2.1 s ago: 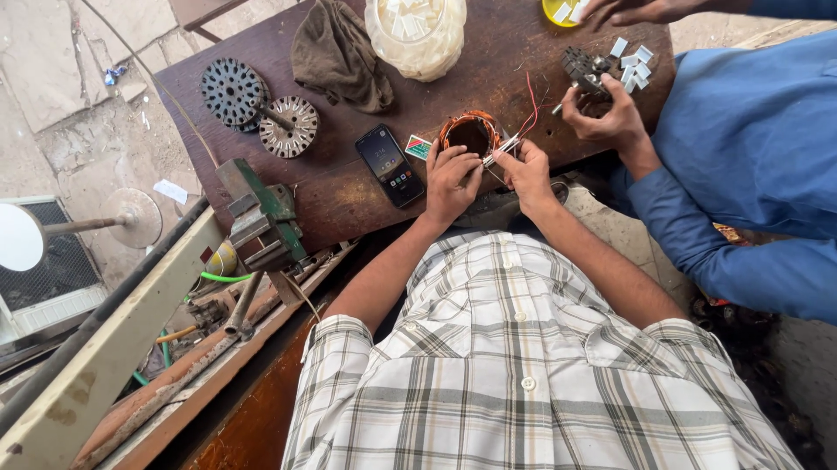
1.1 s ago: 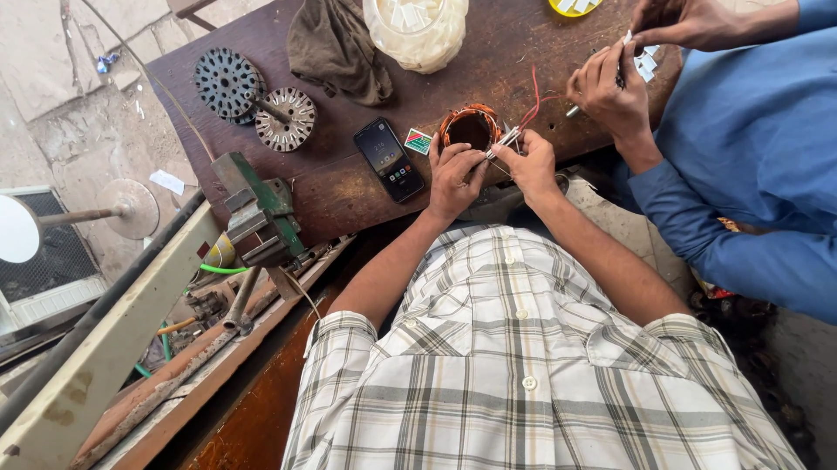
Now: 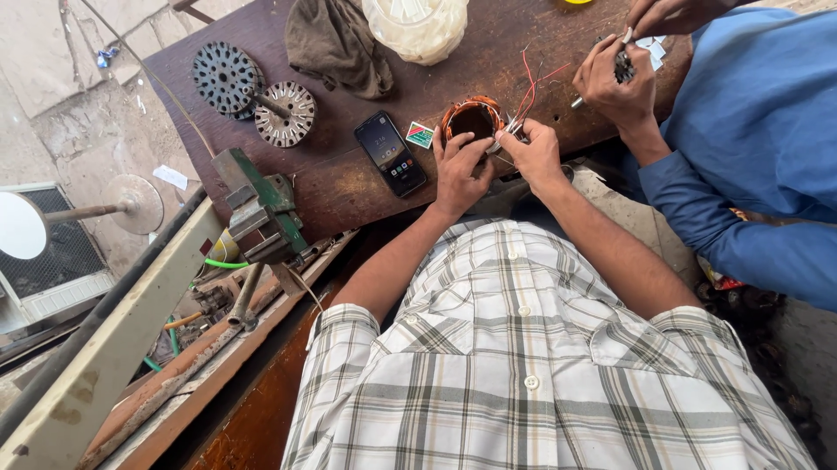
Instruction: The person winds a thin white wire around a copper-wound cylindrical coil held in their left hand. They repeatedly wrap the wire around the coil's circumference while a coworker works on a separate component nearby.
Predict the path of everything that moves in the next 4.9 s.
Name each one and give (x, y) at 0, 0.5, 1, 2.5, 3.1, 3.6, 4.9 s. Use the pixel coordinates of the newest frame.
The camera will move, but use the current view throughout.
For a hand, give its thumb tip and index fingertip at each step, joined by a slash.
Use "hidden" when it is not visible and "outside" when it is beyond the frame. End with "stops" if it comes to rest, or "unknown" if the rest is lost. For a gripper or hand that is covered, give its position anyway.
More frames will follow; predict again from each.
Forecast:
thin white binding wire: (502, 159) (494, 153) (495, 158) (662, 283) (545, 174) (534, 215) (519, 192)
left hand: (491, 157)/(490, 139) (487, 152)/(487, 148) (490, 154)/(488, 151) (488, 158)/(494, 140) (490, 147)/(510, 117) (491, 143)/(512, 111) (489, 146)/(478, 107)
right hand: (500, 133)/(504, 137) (499, 149)/(508, 162) (499, 162)/(513, 179) (803, 347)/(806, 350) outside/(636, 8) (567, 92)/(571, 85) (488, 149)/(480, 161)

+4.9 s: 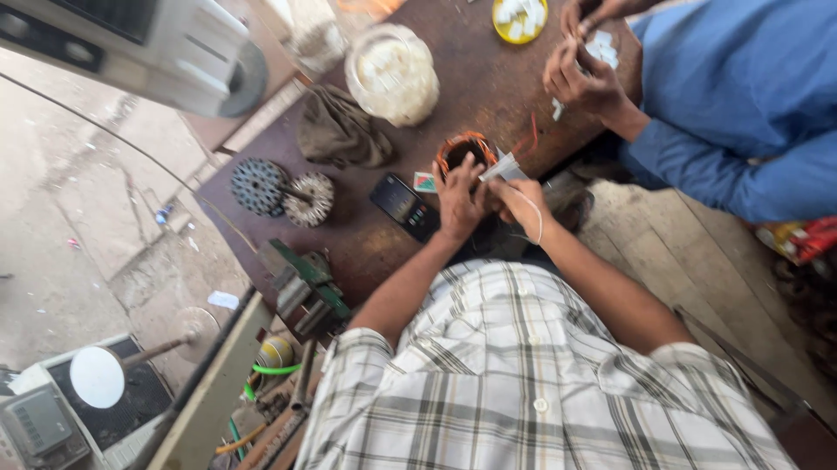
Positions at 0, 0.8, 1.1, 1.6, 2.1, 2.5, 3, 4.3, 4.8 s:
thin white binding wire: (534, 211) (543, 234) (527, 225) (512, 175) (512, 183) (517, 170) (499, 182) (530, 181) (613, 228)
left hand: (490, 178)/(469, 147) (482, 192)/(479, 172) (481, 191)/(477, 180) (485, 191)/(480, 177) (489, 188)/(485, 178) (489, 189)/(487, 185) (488, 186)/(486, 186) (489, 186)/(483, 175) (489, 187)/(484, 178)
right hand: (492, 182)/(488, 195) (652, 328)/(662, 333) (545, 222)/(552, 210) (535, 168)/(525, 186) (517, 172)/(515, 189) (511, 172)/(514, 179) (496, 180)/(513, 189) (557, 174)/(559, 167) unknown

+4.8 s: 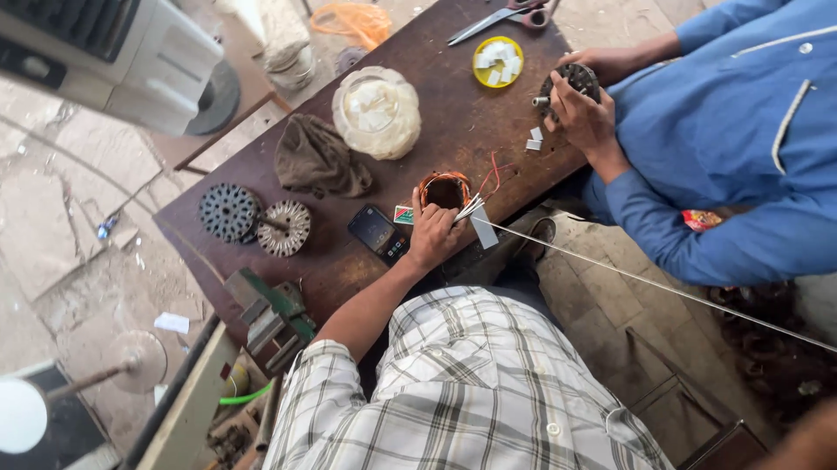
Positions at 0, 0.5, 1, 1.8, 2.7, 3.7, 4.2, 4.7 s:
thin white binding wire: (577, 262) (656, 310) (477, 194) (475, 209) (466, 202) (489, 237) (468, 201) (454, 204)
left hand: (463, 220)/(458, 211) (466, 217)/(460, 202) (471, 215)/(465, 187) (453, 219)/(446, 195) (469, 224)/(462, 196) (459, 223)/(452, 196) (452, 224)/(442, 193) (461, 223)/(444, 193)

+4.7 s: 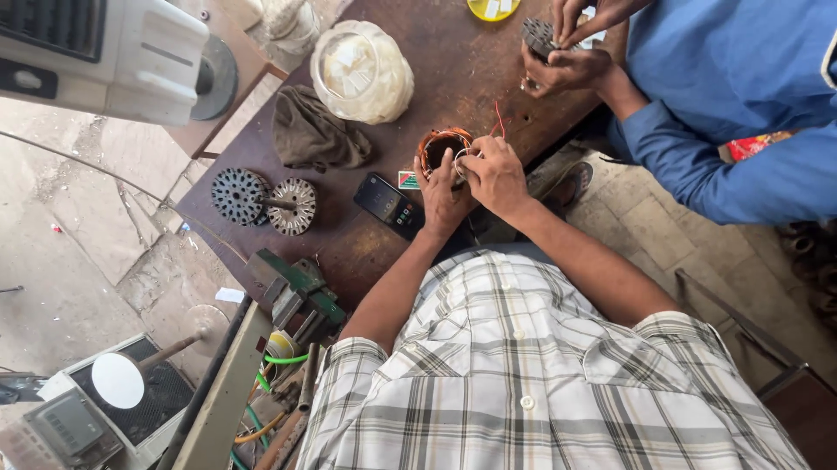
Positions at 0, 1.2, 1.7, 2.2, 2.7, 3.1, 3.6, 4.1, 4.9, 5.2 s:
thin white binding wire: (460, 159) (476, 180) (478, 171) (475, 178) (481, 180) (481, 186) (487, 173) (483, 169) (483, 158) (476, 162)
left hand: (473, 178)/(448, 148) (465, 180)/(452, 146) (464, 180)/(454, 148) (465, 182)/(454, 147) (466, 184)/(455, 149) (465, 185)/(451, 143) (465, 184)/(457, 150) (464, 184)/(457, 152) (476, 175)/(469, 166) (476, 175)/(472, 171)
right hand: (462, 169)/(463, 165) (480, 173)/(479, 177) (492, 164)/(489, 176) (480, 173)/(476, 179) (484, 172)/(481, 173) (491, 175)/(486, 177) (493, 175)/(496, 166) (516, 158)/(510, 175) (485, 156)/(485, 155) (474, 155)/(479, 152)

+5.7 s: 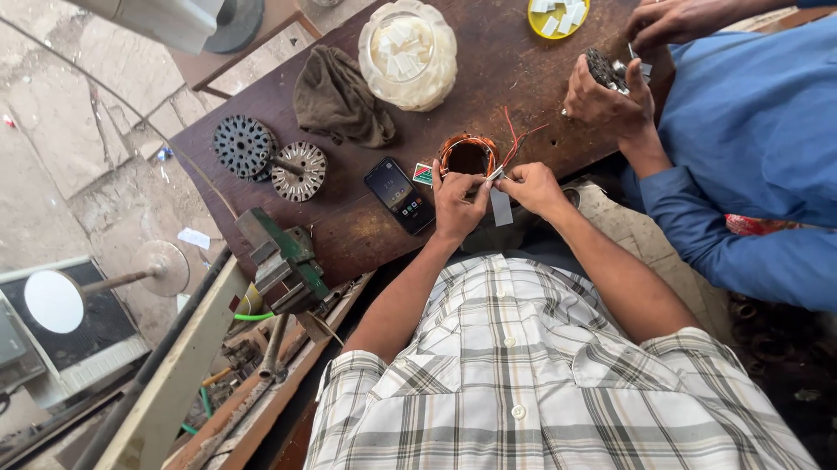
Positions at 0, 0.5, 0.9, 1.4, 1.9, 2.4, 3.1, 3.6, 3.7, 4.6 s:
thin white binding wire: (497, 179) (486, 181) (483, 178) (485, 166) (486, 168) (484, 176) (488, 177) (486, 174) (486, 173) (506, 178)
left hand: (488, 185)/(484, 182) (481, 189)/(473, 178) (481, 186)/(473, 180) (476, 177)/(470, 177) (479, 173)/(473, 173) (479, 182)/(471, 181) (462, 190)/(465, 185) (488, 209)/(500, 212) (510, 220)/(489, 198) (485, 181)/(477, 174)
right hand: (498, 183)/(508, 188) (481, 184)/(487, 190) (482, 179)/(482, 184) (483, 172)/(489, 183) (482, 172)/(495, 186) (480, 181)/(492, 189) (489, 173)/(490, 186) (479, 177)/(501, 179) (480, 178)/(504, 180) (522, 179)/(526, 175)

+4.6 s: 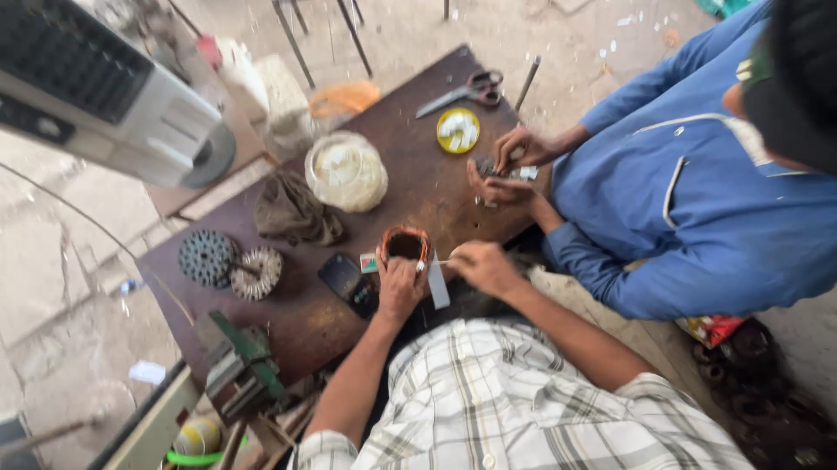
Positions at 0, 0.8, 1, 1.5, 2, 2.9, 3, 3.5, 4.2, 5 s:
copper-wound stator coil: (405, 249) (405, 252) (404, 249) (403, 247) (402, 247) (404, 248) (404, 248) (406, 248) (400, 242) (393, 237)
thin white binding wire: (441, 262) (586, 344) (588, 330) (495, 298) (482, 276) (469, 284) (452, 267) (441, 240) (425, 263) (414, 254)
left hand: (425, 268)/(417, 263) (425, 273)/(417, 266) (425, 272)/(417, 265) (426, 269)/(413, 251) (426, 266)/(417, 244) (427, 267)/(404, 240) (427, 265)/(406, 240) (426, 269)/(408, 243) (418, 267)/(412, 245) (409, 257)/(399, 236)
right hand: (454, 261)/(457, 258) (734, 329)/(741, 329) (710, 315)/(718, 314) (496, 245)/(493, 242) (438, 250)/(437, 251) (438, 258)/(437, 267) (434, 257)/(433, 259) (472, 266)/(468, 270) (434, 279)/(439, 258) (436, 290)/(430, 255)

